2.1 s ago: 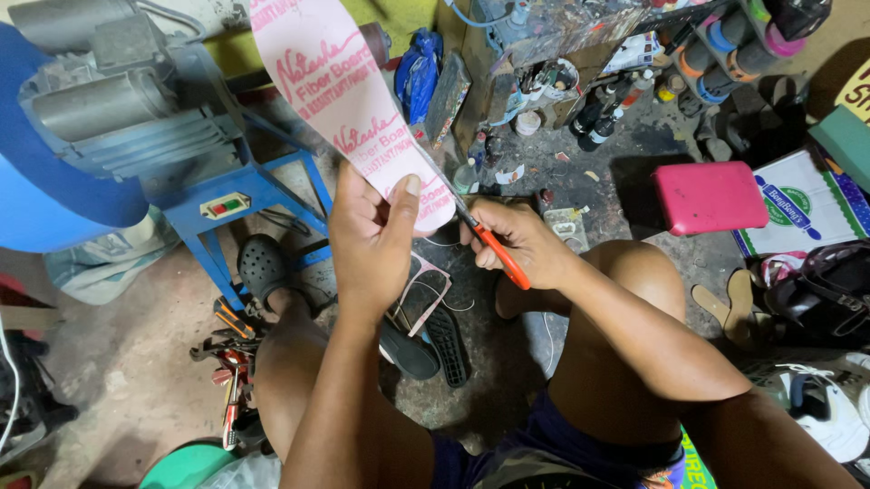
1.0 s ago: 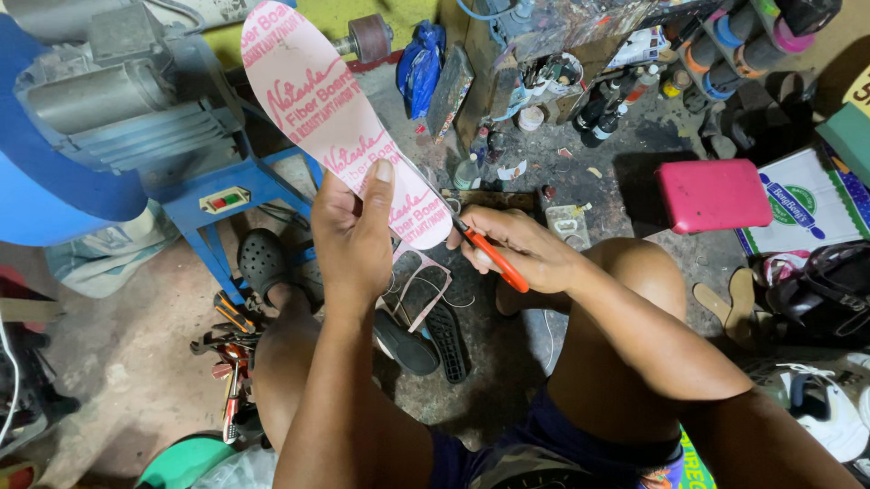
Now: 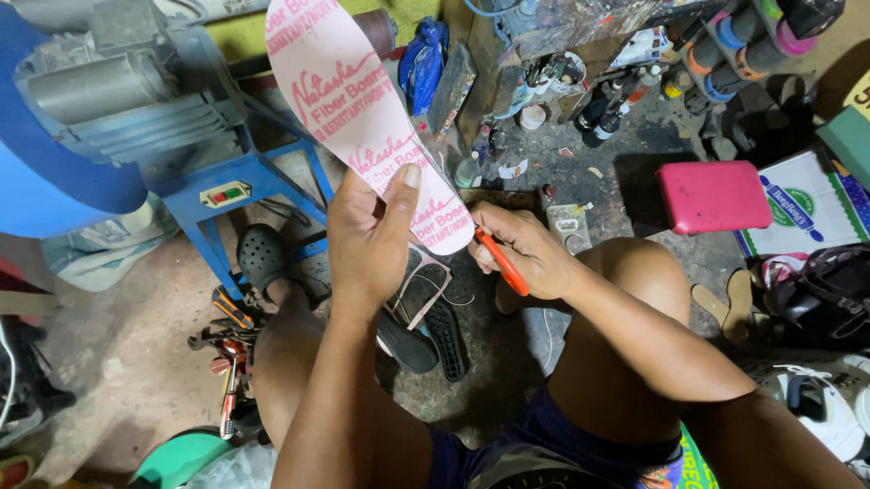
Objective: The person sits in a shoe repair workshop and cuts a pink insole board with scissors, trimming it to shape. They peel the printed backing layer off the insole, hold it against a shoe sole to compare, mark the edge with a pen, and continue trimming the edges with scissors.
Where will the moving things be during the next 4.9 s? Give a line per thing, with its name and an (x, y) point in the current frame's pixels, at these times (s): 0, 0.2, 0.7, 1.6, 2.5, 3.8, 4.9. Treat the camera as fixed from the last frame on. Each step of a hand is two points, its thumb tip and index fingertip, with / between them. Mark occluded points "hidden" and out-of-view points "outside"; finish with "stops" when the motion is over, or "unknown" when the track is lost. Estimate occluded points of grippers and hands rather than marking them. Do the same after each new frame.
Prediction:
pink printed fiberboard insole: (362, 122) (354, 118) (379, 125) (374, 152) (382, 159) (408, 172) (399, 189)
orange-handled scissors: (484, 239) (481, 235) (493, 246) (489, 257) (496, 278) (499, 286) (494, 302)
left hand: (411, 175)/(412, 159) (406, 167)/(409, 159) (425, 174)/(429, 168) (371, 161)/(384, 144) (390, 170)/(396, 155) (415, 180)/(418, 168) (388, 173)/(387, 161)
right hand: (473, 248)/(467, 244) (474, 249)/(469, 245) (472, 243)/(474, 245) (479, 269)/(457, 261) (473, 265)/(457, 261) (482, 260)/(454, 236) (459, 265)/(452, 252)

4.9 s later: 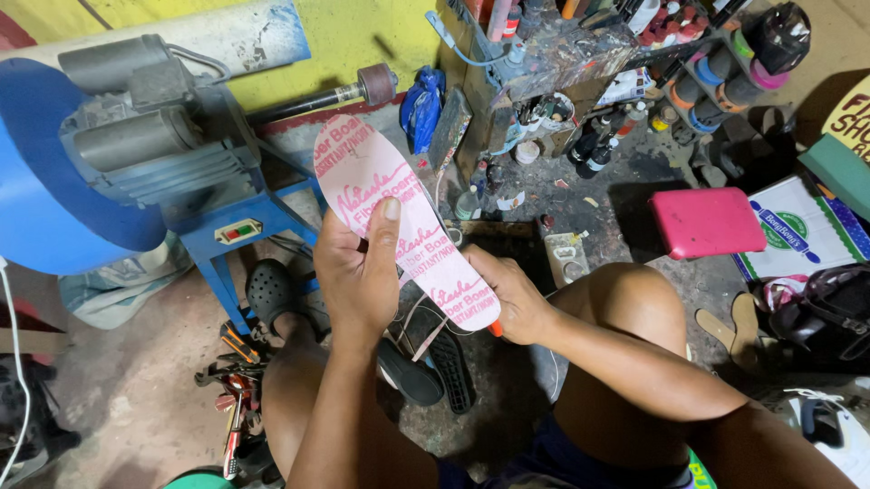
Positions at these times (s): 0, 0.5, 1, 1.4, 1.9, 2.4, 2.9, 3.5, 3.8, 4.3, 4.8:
pink printed fiberboard insole: (401, 221) (416, 228) (422, 230) (426, 235) (423, 232) (432, 240) (434, 267) (422, 264) (421, 266) (430, 269) (425, 282)
orange-handled scissors: (495, 326) (459, 237) (475, 262) (477, 266) (477, 265) (481, 261) (476, 276) stops
left hand: (391, 207)/(390, 196) (407, 209)/(405, 203) (415, 210)/(410, 201) (421, 215)/(417, 208) (416, 211)/(412, 204) (426, 215)/(424, 204) (423, 211)/(421, 204) (410, 211)/(406, 202) (411, 212)/(408, 202) (425, 215)/(420, 209) (424, 233)/(421, 226)
right hand: (460, 291)/(453, 280) (474, 285)/(458, 271) (473, 280)/(456, 265) (467, 274)/(458, 266) (466, 273)/(458, 270) (472, 272)/(466, 268) (460, 286)/(461, 277) (465, 293)/(464, 276) stops

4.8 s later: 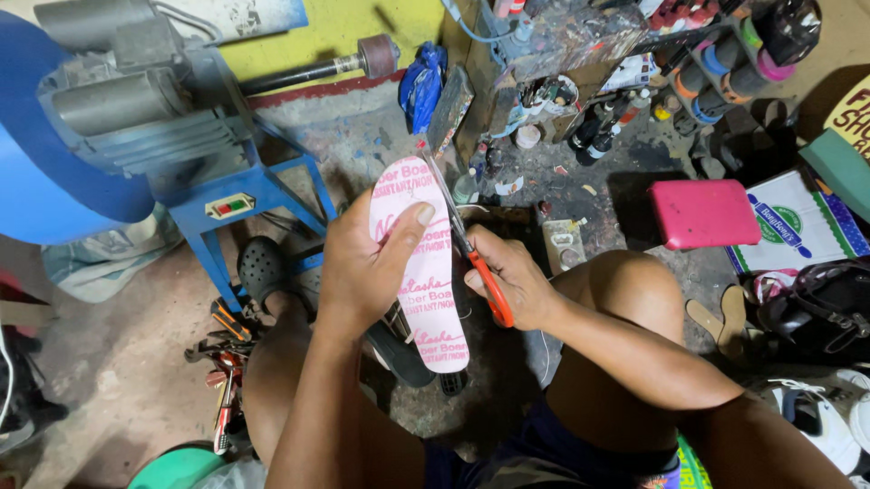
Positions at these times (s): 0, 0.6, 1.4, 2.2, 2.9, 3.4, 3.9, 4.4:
pink printed fiberboard insole: (423, 264) (416, 277) (400, 292) (395, 320) (399, 335) (402, 338) (399, 336) (258, 243)
orange-handled scissors: (473, 255) (472, 258) (474, 266) (485, 280) (494, 287) (498, 293) (490, 289) (474, 297)
left hand: (424, 212)/(421, 206) (424, 228)/(421, 219) (414, 245)/(414, 230) (420, 276)/(421, 270) (430, 297)/(428, 291) (432, 298)/(440, 283) (429, 293)/(433, 281) (203, 226)/(203, 191)
right hand: (462, 278)/(464, 261) (464, 279)/(464, 266) (470, 280)/(468, 275) (483, 298)/(479, 291) (490, 299)/(485, 300) (498, 318)/(489, 303) (492, 308)/(496, 309) (467, 297)/(463, 292)

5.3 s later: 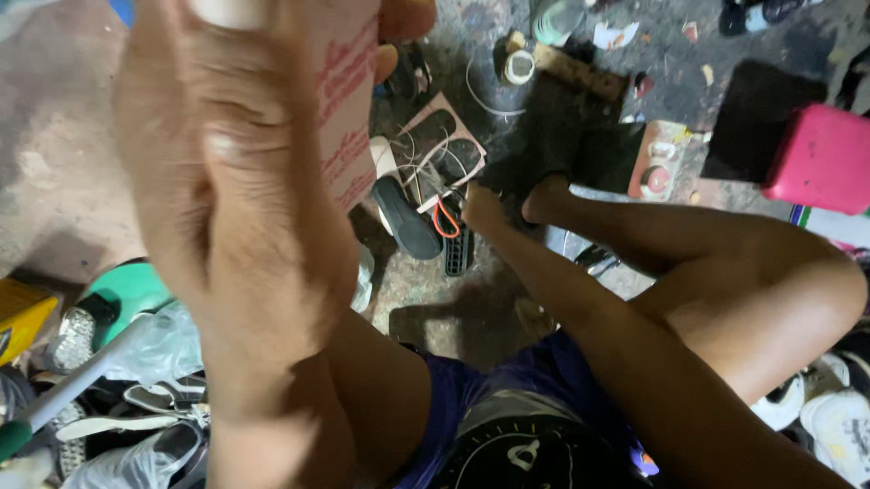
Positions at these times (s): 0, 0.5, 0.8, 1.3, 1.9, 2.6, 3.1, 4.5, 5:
pink printed fiberboard insole: (340, 88) (379, 76) (408, 87) (376, 73) (462, 151) (516, 156) (521, 46) (464, 14) (503, 36)
black rubber shoe sole: (405, 220) (405, 220) (405, 220) hidden hidden (558, 128) (574, 34) (478, 16) (512, 29)
left hand: (91, 107)/outside (159, 75)/outside (240, 50)/outside (317, 42)/outside (441, 101)/outside (514, 7)/outside outside outside outside
right hand: (452, 186)/(461, 177) (419, 200)/(423, 196) (384, 210)/(389, 197) (355, 214)/(355, 197) (442, 193)/(431, 176) (568, 228)/(579, 229) (530, 202)/(581, 133) (600, 146)/(550, 85) (567, 172)/(560, 99)

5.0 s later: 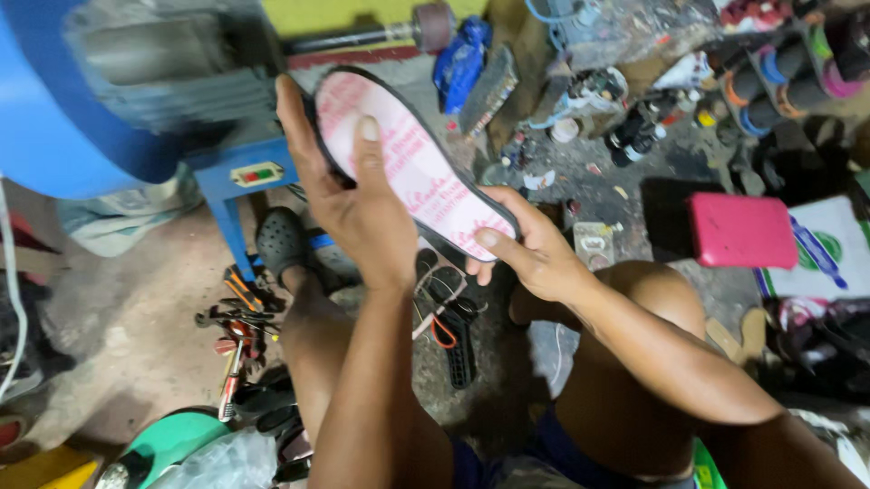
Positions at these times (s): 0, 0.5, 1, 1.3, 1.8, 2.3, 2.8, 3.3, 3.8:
pink printed fiberboard insole: (411, 166) (429, 169) (424, 186) (424, 184) (395, 167) (411, 151) (465, 156) (475, 164) (461, 183)
black rubber shoe sole: (416, 163) (433, 165) (427, 183) (427, 181) (397, 166) (411, 153) (461, 158) (470, 166) (457, 183)
left hand: (370, 127)/(291, 95) (385, 134)/(374, 113) (347, 126)/(358, 103) (359, 126)/(354, 103) (368, 132)/(346, 113) (423, 152)/(407, 134) (485, 194)/(484, 170) (493, 200)/(498, 182) (459, 156)/(447, 137)
right hand: (481, 235)/(467, 199) (492, 233)/(476, 201) (491, 238)/(472, 205) (489, 238)/(472, 205) (492, 238)/(460, 195) (491, 229)/(473, 184) (510, 196)/(510, 179) (517, 194)/(519, 190) (484, 239)/(503, 230)

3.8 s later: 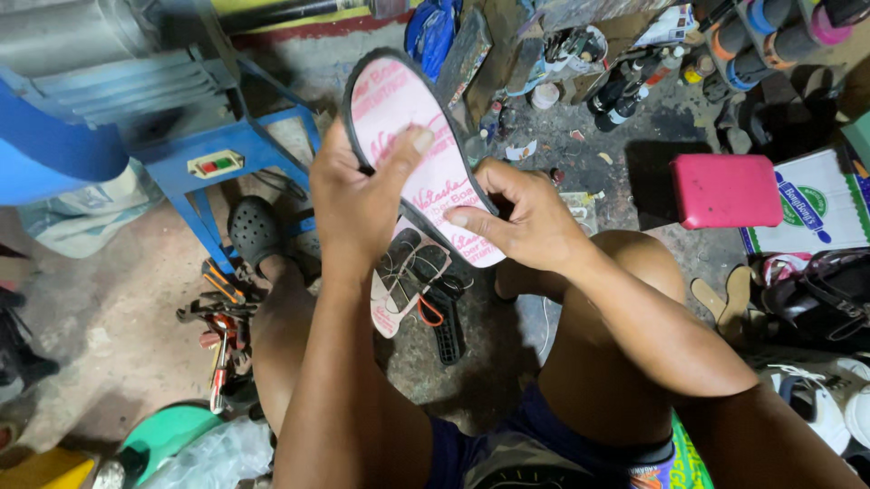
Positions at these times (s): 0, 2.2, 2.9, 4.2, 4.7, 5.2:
pink printed fiberboard insole: (424, 163) (442, 185) (437, 193) hidden (536, 188) (579, 209)
black rubber shoe sole: (420, 163) (426, 206) (426, 211) (405, 240) (447, 319) (448, 322)
pink printed fiberboard insole: (383, 311) (383, 311) (383, 311) (383, 311) (383, 311) (374, 295)
left hand: (417, 135)/(404, 115) (339, 121)/(444, 111) (353, 143)/(431, 95) (374, 177)/(404, 181) (459, 277)/(456, 268) (368, 319)/(363, 329)
right hand: (454, 220)/(473, 209) (454, 233)/(465, 188) (432, 201)/(448, 177) unknown

